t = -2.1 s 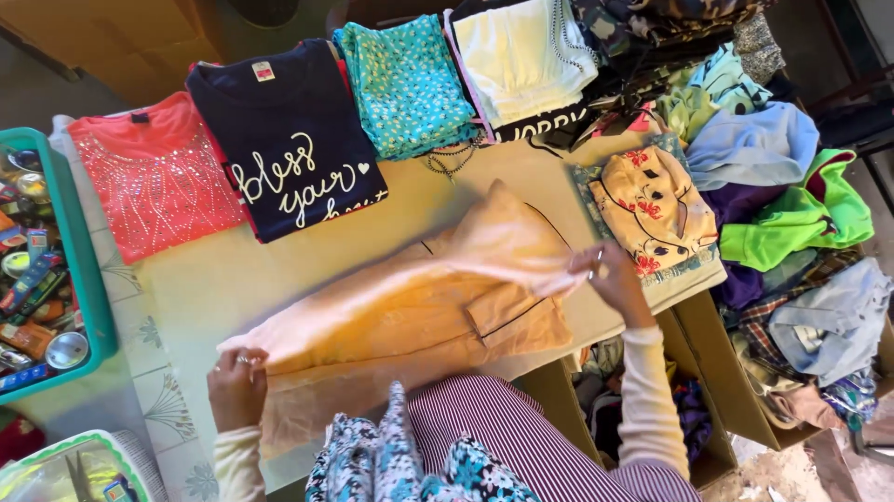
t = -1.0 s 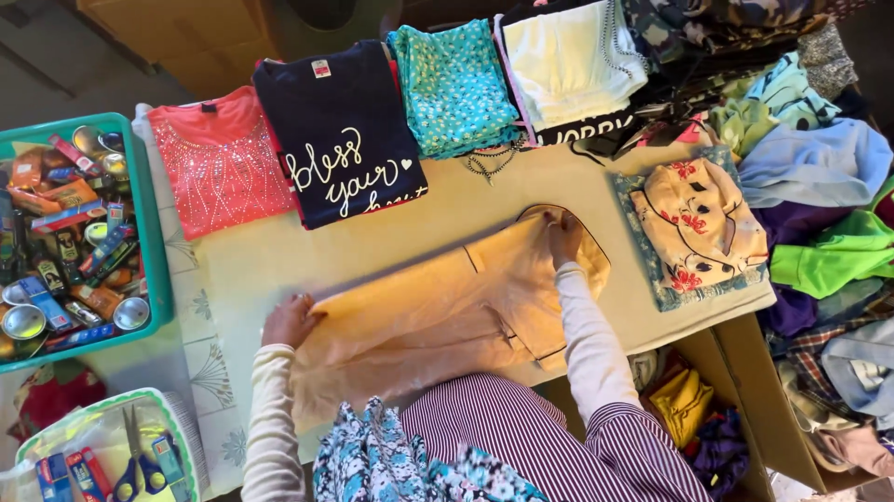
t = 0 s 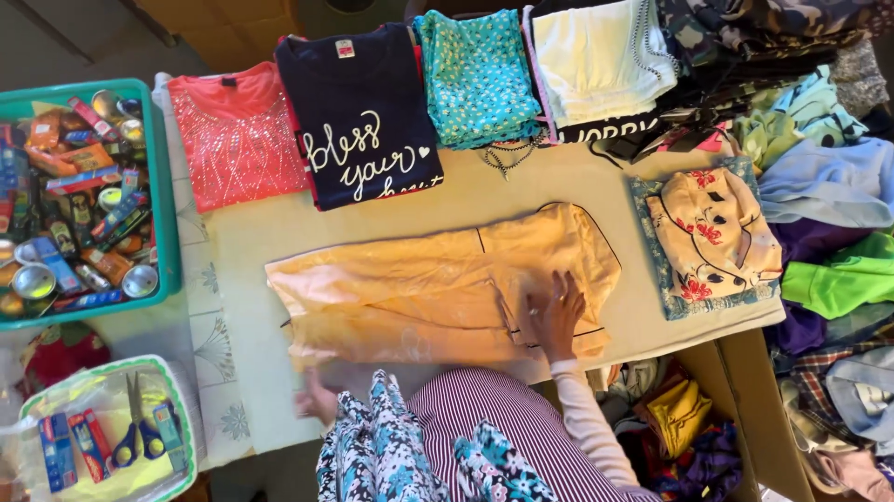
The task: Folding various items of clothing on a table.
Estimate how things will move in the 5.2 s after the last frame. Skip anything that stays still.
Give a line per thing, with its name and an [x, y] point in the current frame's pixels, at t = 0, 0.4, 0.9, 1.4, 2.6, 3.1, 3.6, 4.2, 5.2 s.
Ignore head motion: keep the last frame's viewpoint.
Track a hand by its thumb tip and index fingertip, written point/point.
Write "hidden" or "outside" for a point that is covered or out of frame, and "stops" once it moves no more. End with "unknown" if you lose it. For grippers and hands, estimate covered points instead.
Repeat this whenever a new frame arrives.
left hand: [302, 350]/[282, 364] [307, 314]/[309, 304] [246, 365]/[248, 356] [310, 342]/[304, 341] [361, 315]/[331, 296] [518, 368]/[526, 318] [536, 347]/[546, 333] [480, 287]/[471, 262] [532, 355]/[535, 346]
right hand: [530, 297]/[555, 271] [518, 313]/[533, 287] [522, 314]/[536, 289] [521, 312]/[535, 288] [588, 337]/[597, 335] [598, 344]/[606, 337] [601, 344]/[606, 331] [521, 268]/[543, 240] [530, 344]/[534, 318]

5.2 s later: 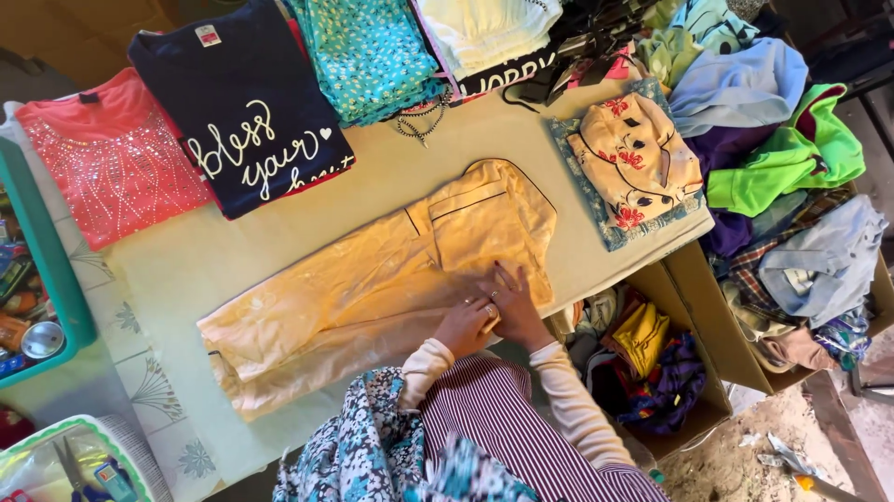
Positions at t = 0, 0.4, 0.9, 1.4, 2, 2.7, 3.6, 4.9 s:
peach-orange shirt with dark piping: [384, 289] [385, 292] [386, 285] [384, 285] [386, 288] [388, 286] [396, 289] [432, 267]
left hand: [489, 321]/[490, 312] [474, 305]/[466, 292] [401, 311]/[391, 305] [371, 324]/[358, 320] [366, 321]/[353, 319] [364, 322]/[351, 319] [306, 359]/[298, 347] [335, 313]/[316, 297]
right hand: [485, 310]/[482, 284] [519, 272]/[510, 263] [495, 226]/[492, 217] [527, 273]/[536, 258] [545, 252]/[547, 241] [488, 213]/[479, 204] [460, 281]/[464, 239] [459, 275]/[463, 240]

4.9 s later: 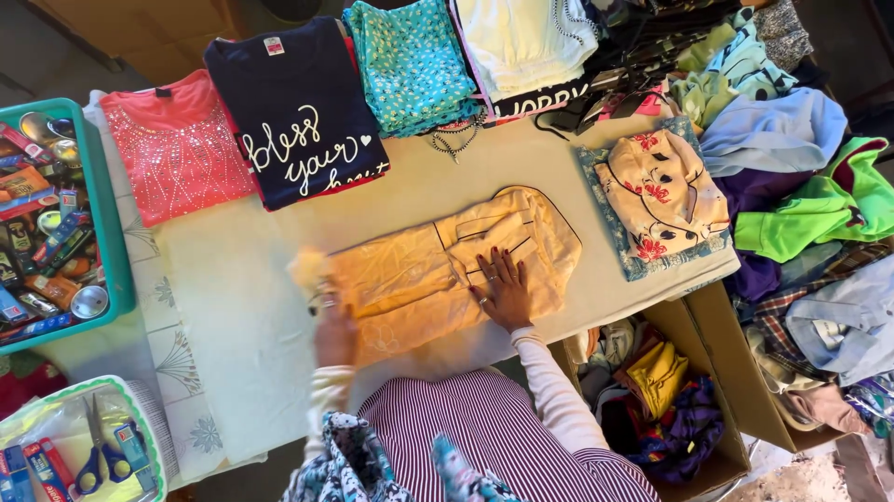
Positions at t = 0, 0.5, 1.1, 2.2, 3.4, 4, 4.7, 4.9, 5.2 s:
peach-orange shirt with dark piping: [447, 276] [449, 273] [442, 275] [442, 267] [514, 251] [510, 255] [586, 272] [546, 253] [528, 240]
left hand: [350, 311]/[334, 293] [401, 299]/[368, 264] [417, 348]/[404, 307] [364, 304]/[330, 284] [547, 302]/[522, 264] [552, 289]/[552, 261] [568, 269]/[582, 264] [485, 247]/[497, 237] [460, 259]/[451, 250]
right hand: [472, 287]/[480, 253] [474, 286]/[482, 254] [392, 303]/[394, 270] [418, 306]/[420, 291] [549, 244]/[550, 235] [594, 280]/[585, 273] [592, 249]/[577, 234] [593, 235]/[580, 219] [580, 230]/[575, 223]

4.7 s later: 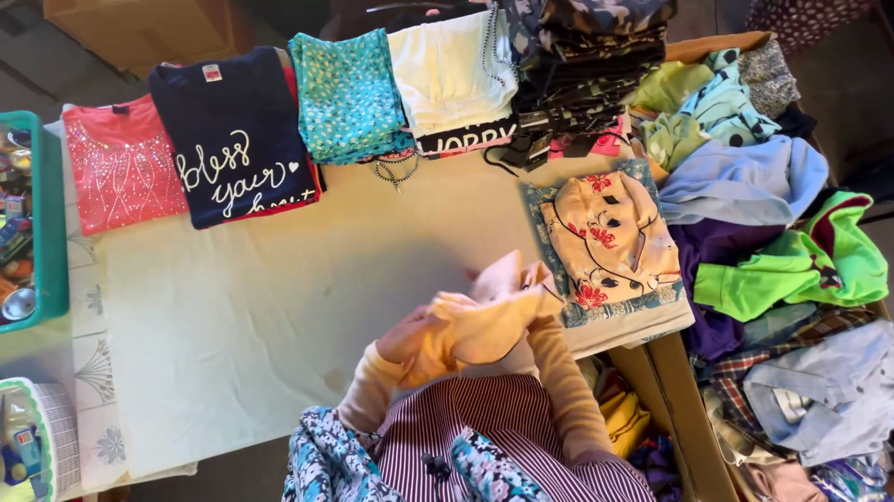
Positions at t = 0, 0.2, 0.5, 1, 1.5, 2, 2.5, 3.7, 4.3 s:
peach-orange shirt with dark piping: [482, 318] [454, 294] [449, 277] [446, 279] [448, 277] [443, 278] [448, 275] [448, 275] [451, 288]
left hand: [447, 315]/[467, 311] [386, 283]/[404, 273] [377, 292]/[374, 281] [380, 260]/[372, 245] [394, 249]/[383, 247] [400, 253]/[387, 248] [391, 264]/[390, 253] [409, 316]/[406, 311] [402, 350]/[396, 348]
right hand: [501, 293]/[491, 276] [505, 279]/[498, 260] [500, 271]/[498, 263] [495, 271]/[495, 272] [496, 271]/[494, 269] [446, 260]/[461, 245] [431, 256]/[420, 252] [422, 317]/[420, 292] [485, 291]/[489, 278]

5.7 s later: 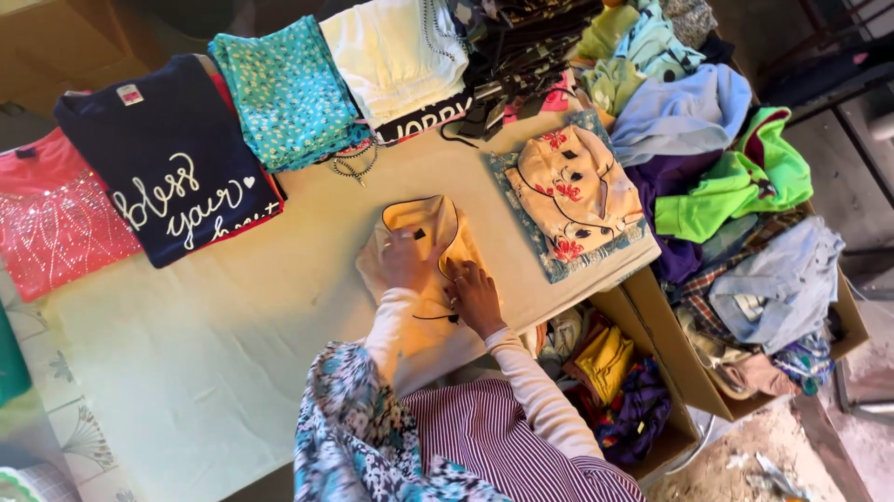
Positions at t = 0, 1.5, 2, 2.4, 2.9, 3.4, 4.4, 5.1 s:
peach-orange shirt with dark piping: [422, 272] [452, 267] [479, 251] [626, 158] [618, 171] [630, 176] stops
neon green garment with maroon lining: [738, 185] [738, 185] [738, 185] [738, 185] [738, 185] [738, 185] [740, 171] [801, 173]
left hand: [439, 246]/[411, 229] [401, 294]/[375, 294] [462, 278]/[455, 268] [590, 204]/[582, 189] [592, 234]/[579, 241] [596, 247]/[586, 262] [545, 259]/[549, 262] [526, 270]/[527, 270]
right hand: [449, 294]/[456, 278] [500, 262]/[500, 244] [506, 255]/[508, 238] [654, 180]/[655, 159] [640, 186]/[643, 179] [652, 187]/[656, 181] [728, 180]/[741, 175] outside

